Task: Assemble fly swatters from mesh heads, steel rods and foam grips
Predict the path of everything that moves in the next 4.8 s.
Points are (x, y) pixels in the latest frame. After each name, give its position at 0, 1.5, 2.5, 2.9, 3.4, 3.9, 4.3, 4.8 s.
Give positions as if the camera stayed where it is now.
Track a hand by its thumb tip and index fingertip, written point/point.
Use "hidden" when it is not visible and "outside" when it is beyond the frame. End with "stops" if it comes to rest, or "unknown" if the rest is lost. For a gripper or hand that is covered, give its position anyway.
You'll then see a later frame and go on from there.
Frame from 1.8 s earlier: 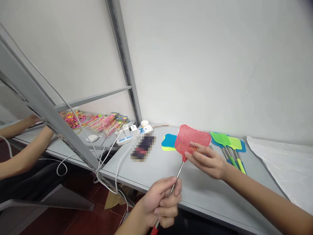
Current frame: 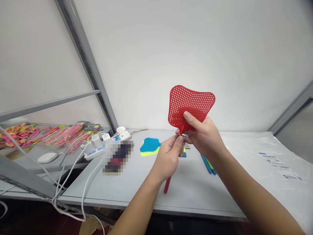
red fly swatter: (185, 121) (180, 142) (164, 131) (152, 142) (134, 148) (156, 152) (125, 143) (114, 137)
left hand: (183, 136)/(193, 142) (179, 159)/(179, 167) (169, 152)/(177, 163) (165, 156)/(173, 153) (142, 150)/(151, 152) (168, 158)/(177, 161) (135, 147)/(143, 153) (158, 155)/(167, 165)
right hand: (187, 112)/(182, 117) (179, 140)/(175, 140) (172, 144)/(166, 142) (173, 170)/(169, 168) (178, 178)/(178, 182) (184, 175)/(184, 179) (183, 178)/(186, 186) (180, 174)/(182, 180)

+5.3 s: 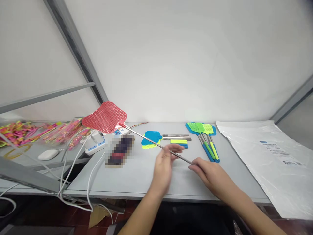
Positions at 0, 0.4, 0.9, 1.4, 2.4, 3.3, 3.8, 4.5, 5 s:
red fly swatter: (113, 121) (106, 109) (116, 90) (121, 83) (104, 56) (114, 85) (128, 88) (138, 119) (137, 122)
left hand: (168, 146)/(180, 149) (167, 142)/(174, 149) (150, 113)/(156, 119) (173, 122)/(181, 127) (161, 114)/(168, 120) (145, 118)/(152, 121) (166, 126)/(173, 129) (148, 122)/(156, 123) (136, 123)/(144, 121)
right hand: (191, 166)/(194, 171) (191, 163)/(193, 168) (212, 162)/(212, 166) (208, 153)/(209, 157) (198, 151)/(201, 157) (184, 158)/(187, 164) (187, 155)/(189, 163) (198, 160)/(197, 163) (196, 164)/(194, 167)

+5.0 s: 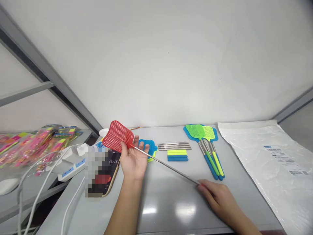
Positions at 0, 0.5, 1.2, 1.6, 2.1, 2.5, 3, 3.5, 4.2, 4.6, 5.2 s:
red fly swatter: (123, 140) (133, 141) (167, 147) (191, 131) (203, 129) (204, 131) (206, 131) (205, 131) (204, 134) stops
telescopic steel rod: hidden hidden hidden hidden hidden hidden hidden hidden (173, 145) (173, 145) (165, 145)
left hand: (122, 141)/(133, 138) (135, 143)/(141, 142) (173, 150)/(179, 156) (182, 156)/(188, 156) (178, 157)/(183, 161) (178, 158)/(183, 161) (178, 156)/(182, 159) (178, 157)/(182, 162) (176, 156)/(178, 161) (157, 151)/(158, 147) (173, 160)/(172, 162)
right hand: (200, 187)/(197, 188) (199, 188)/(196, 189) (188, 173)/(186, 183) (207, 162)/(203, 163) (214, 145)/(213, 151) (213, 148)/(211, 150) (225, 158)/(220, 157) (216, 159)/(216, 157) (213, 162)/(213, 160) (191, 173)/(189, 169) (172, 143)/(172, 144)

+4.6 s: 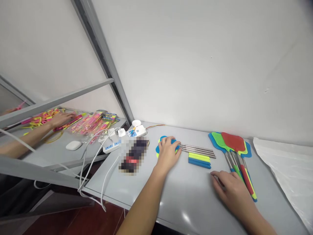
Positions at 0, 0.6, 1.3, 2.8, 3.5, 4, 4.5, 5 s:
telescopic steel rod: (197, 147) (188, 146) (190, 143) (212, 162) (203, 163) (195, 159) (195, 165) (192, 177)
blue foam grip: (200, 165) (200, 165) (200, 165) (196, 172) (198, 174) (198, 177) (196, 181) hidden
left hand: (180, 148)/(181, 145) (195, 161)/(194, 163) (193, 166)/(193, 163) (203, 175)/(201, 177) (207, 161)/(213, 166) (191, 146)/(198, 155) (188, 153)/(196, 161) (188, 171)/(196, 176)
right hand: (213, 180)/(211, 175) (195, 145)/(195, 147) (194, 142)/(195, 144) (205, 163)/(200, 168) (194, 173)/(190, 171) (197, 179)/(196, 189) (197, 185)/(198, 197) (198, 187)/(199, 202)

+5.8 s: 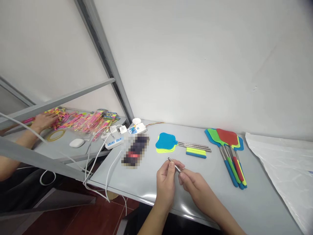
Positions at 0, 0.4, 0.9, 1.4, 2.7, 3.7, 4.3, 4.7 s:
telescopic steel rod: (176, 166) (150, 161) (156, 160) (187, 154) (190, 156) (182, 161) (184, 164) (190, 173)
blue foam grip: hidden (164, 186) (162, 195) (183, 187) (187, 189) hidden hidden hidden
blue mesh swatter head: (166, 141) (164, 142) (166, 140) (191, 128) (193, 133) (162, 138) (160, 149) (165, 164)
right hand: (181, 174)/(183, 187) (165, 147)/(170, 140) (168, 135)/(172, 131) (198, 125)/(195, 126) (198, 133)/(197, 134) (189, 172)/(185, 176) (194, 172)/(190, 174) (199, 177)/(196, 175)

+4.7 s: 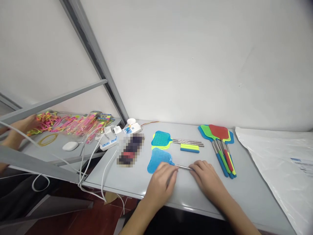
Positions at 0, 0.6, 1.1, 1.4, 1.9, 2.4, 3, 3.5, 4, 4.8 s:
telescopic steel rod: (183, 167) (183, 170) (186, 173) (195, 153) (191, 147) (196, 144) (195, 139) (193, 137) (189, 137) (180, 134)
blue foam grip: hidden (215, 176) (218, 176) (232, 158) (233, 145) (239, 155) (245, 153) (245, 151) (239, 152) (239, 152)
blue mesh swatter head: (159, 160) (156, 166) (158, 167) (173, 159) (163, 155) (156, 134) (150, 125) (144, 122) (127, 117) (110, 114)
left hand: (178, 174)/(183, 169) (177, 171)/(180, 171) (184, 173)/(182, 178) (192, 155)/(189, 158) (181, 147)/(179, 151) (188, 142)/(188, 142) (182, 136)/(186, 139) (188, 138)/(188, 137) (180, 133)/(181, 137) (177, 129)/(173, 135)
right hand: (193, 170)/(189, 169) (192, 175)/(188, 168) (185, 175)/(188, 174) (194, 156)/(196, 157) (201, 147)/(204, 149) (201, 144)/(205, 148) (205, 144)/(208, 147) (209, 143)/(212, 146) (204, 143)/(206, 146) (205, 143)/(207, 146)

